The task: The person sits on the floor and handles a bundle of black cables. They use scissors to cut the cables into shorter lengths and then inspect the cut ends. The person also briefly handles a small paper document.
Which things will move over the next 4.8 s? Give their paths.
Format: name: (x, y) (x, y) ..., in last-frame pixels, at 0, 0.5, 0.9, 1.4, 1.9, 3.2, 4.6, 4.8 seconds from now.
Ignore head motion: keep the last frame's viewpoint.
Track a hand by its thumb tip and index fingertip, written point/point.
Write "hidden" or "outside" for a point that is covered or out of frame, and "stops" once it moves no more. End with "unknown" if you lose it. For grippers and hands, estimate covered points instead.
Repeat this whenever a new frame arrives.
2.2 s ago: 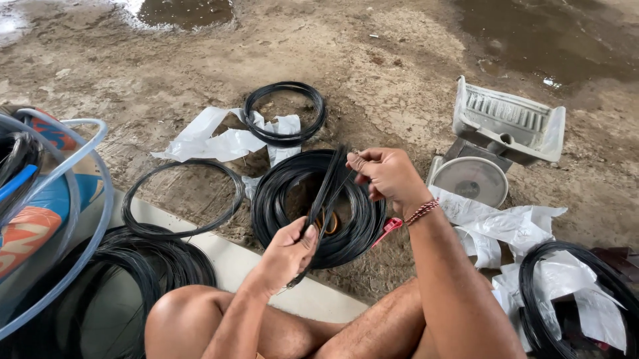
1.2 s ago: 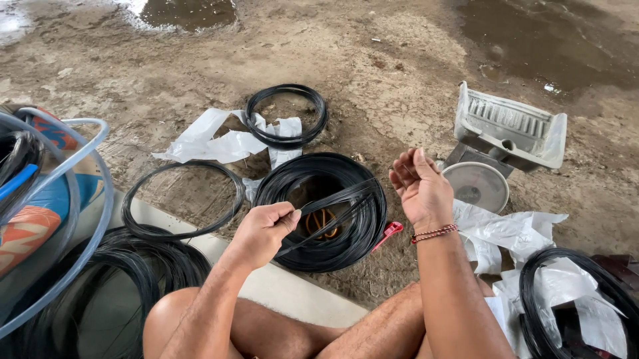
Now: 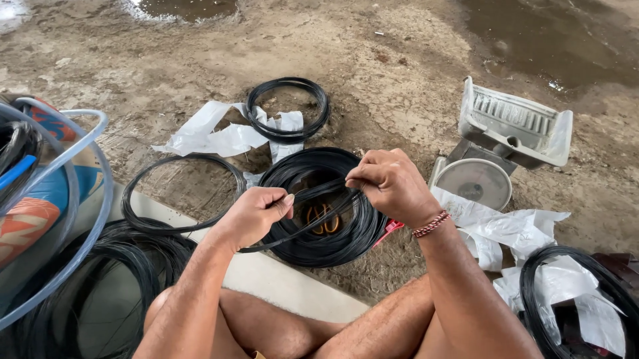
small coil of black wire: (305, 214) (297, 218) (296, 215) (303, 215) (339, 237) (335, 261) (319, 250) (318, 248)
left hand: (291, 198)/(289, 220) (286, 194)/(282, 217) (286, 198)/(284, 209) (292, 201)/(292, 205) (311, 201)/(313, 218) (323, 224)/(325, 243) (304, 232)/(307, 239) (298, 235)/(311, 234)
right hand: (348, 182)/(347, 183) (308, 195)/(307, 189) (299, 198)/(311, 197) (303, 195)/(307, 192) (309, 181)/(302, 192) (323, 167)/(316, 178) (302, 260)/(310, 271) (300, 225)/(291, 225)

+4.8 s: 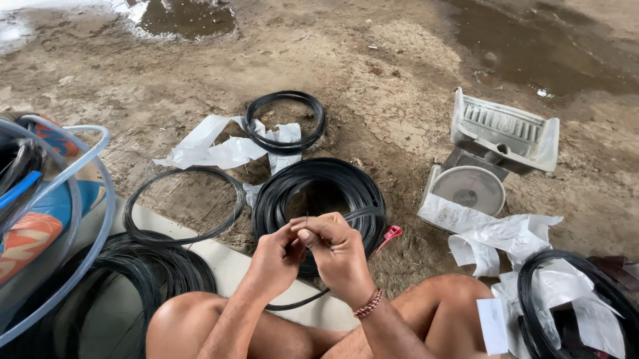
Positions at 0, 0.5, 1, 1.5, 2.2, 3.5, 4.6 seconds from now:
left hand: (300, 242)/(312, 241) (311, 246)/(308, 257) (305, 239)/(312, 247) (305, 241)/(297, 253) (286, 241)/(296, 248) (298, 227)/(306, 229) (304, 232)/(302, 228)
right hand: (302, 232)/(293, 232) (308, 224)/(311, 224) (308, 224)/(306, 228) (301, 226)/(303, 230) (308, 219)/(306, 222) (309, 217)/(309, 226) (318, 218)/(313, 225)

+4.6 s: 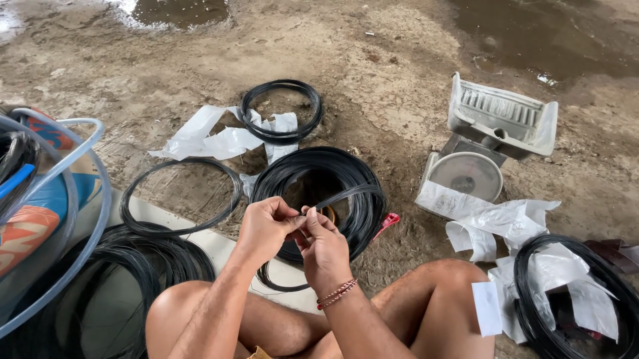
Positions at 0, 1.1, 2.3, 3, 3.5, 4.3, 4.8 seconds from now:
small coil of black wire: (319, 237) (340, 154) (571, 292) stops
white paper receipt: (487, 308) (487, 308) (487, 308) (441, 263) (288, 237) (309, 233) (313, 233)
left hand: (299, 219)/(297, 216) (251, 154)/(253, 157) (513, 236)/(506, 226) (437, 278)/(426, 242) (293, 245)/(290, 222) (302, 239)/(309, 228) (307, 241)/(304, 245)
right hand: (312, 205)/(308, 212) (452, 169)/(436, 168) (514, 297)/(518, 291) (454, 276)/(459, 281) (299, 252)/(299, 251) (323, 231)/(324, 236) (321, 238)/(320, 209)

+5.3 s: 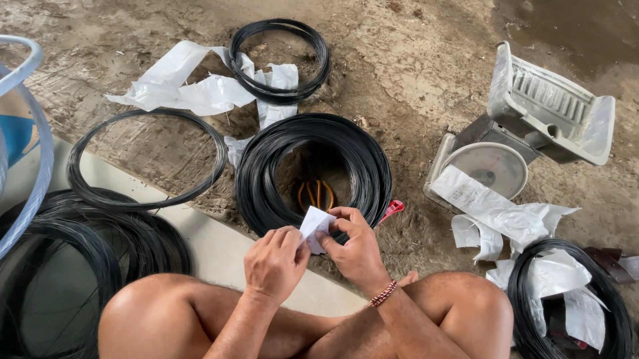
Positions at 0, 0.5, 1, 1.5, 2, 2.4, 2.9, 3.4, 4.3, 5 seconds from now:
white paper receipt: (316, 228) (307, 232) (295, 239) (309, 245) (306, 235) (309, 233) (306, 235) (306, 262) outside outside
left hand: (297, 239)/(295, 248) (279, 222)/(281, 209) (258, 211)/(254, 198) (285, 230)/(256, 190) (294, 227)/(286, 208) (297, 230)/(294, 218) (300, 240)/(299, 220) (279, 240)/(285, 233) outside outside
right hand: (317, 233)/(322, 231) (330, 230)/(330, 227) (325, 251)/(328, 201) (339, 229)/(343, 191) (325, 231)/(338, 192) (319, 223)/(319, 221) (317, 236)/(312, 224) (318, 248)/(310, 238) (41, 334)/(42, 344) outside

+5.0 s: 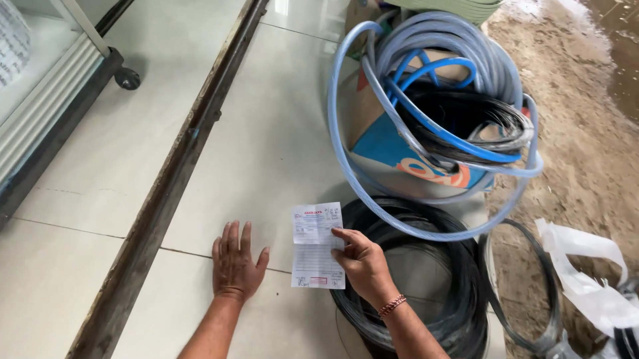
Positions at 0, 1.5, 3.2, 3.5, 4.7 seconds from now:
white paper receipt: (318, 245) (294, 160) hidden hidden hidden
left hand: (266, 250)/(247, 224) (259, 232)/(255, 208) outside outside outside
right hand: (334, 253)/(331, 232) (293, 247)/(304, 213) unknown

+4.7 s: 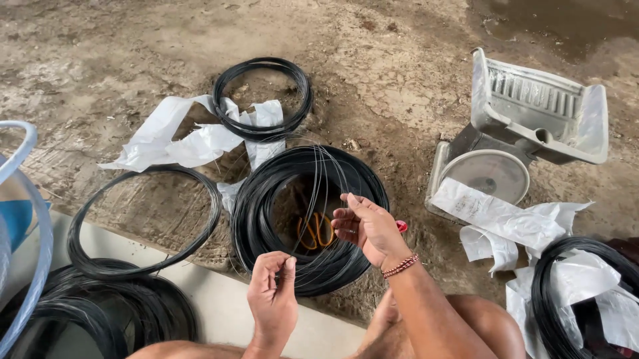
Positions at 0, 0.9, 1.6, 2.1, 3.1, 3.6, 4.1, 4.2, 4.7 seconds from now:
thin loops of black wire: (324, 204) (326, 198) (319, 198) (317, 199) (319, 201) (316, 200) (312, 201) (313, 198) (306, 196)
left hand: (290, 263)/(291, 265) (302, 263)/(301, 270) (294, 259)/(297, 266) (314, 264)/(311, 267) (307, 261)/(305, 267) (314, 262)/(311, 267) (316, 262)/(312, 272) (310, 258)/(306, 269) (290, 251)/(297, 249)
right hand: (348, 200)/(341, 200) (334, 213)/(332, 208) (323, 223)/(318, 206) (321, 227)/(316, 207) (319, 231)/(313, 202) (318, 232)/(313, 201) (319, 228)/(315, 199) (320, 226)/(316, 197) (346, 197)/(346, 190)

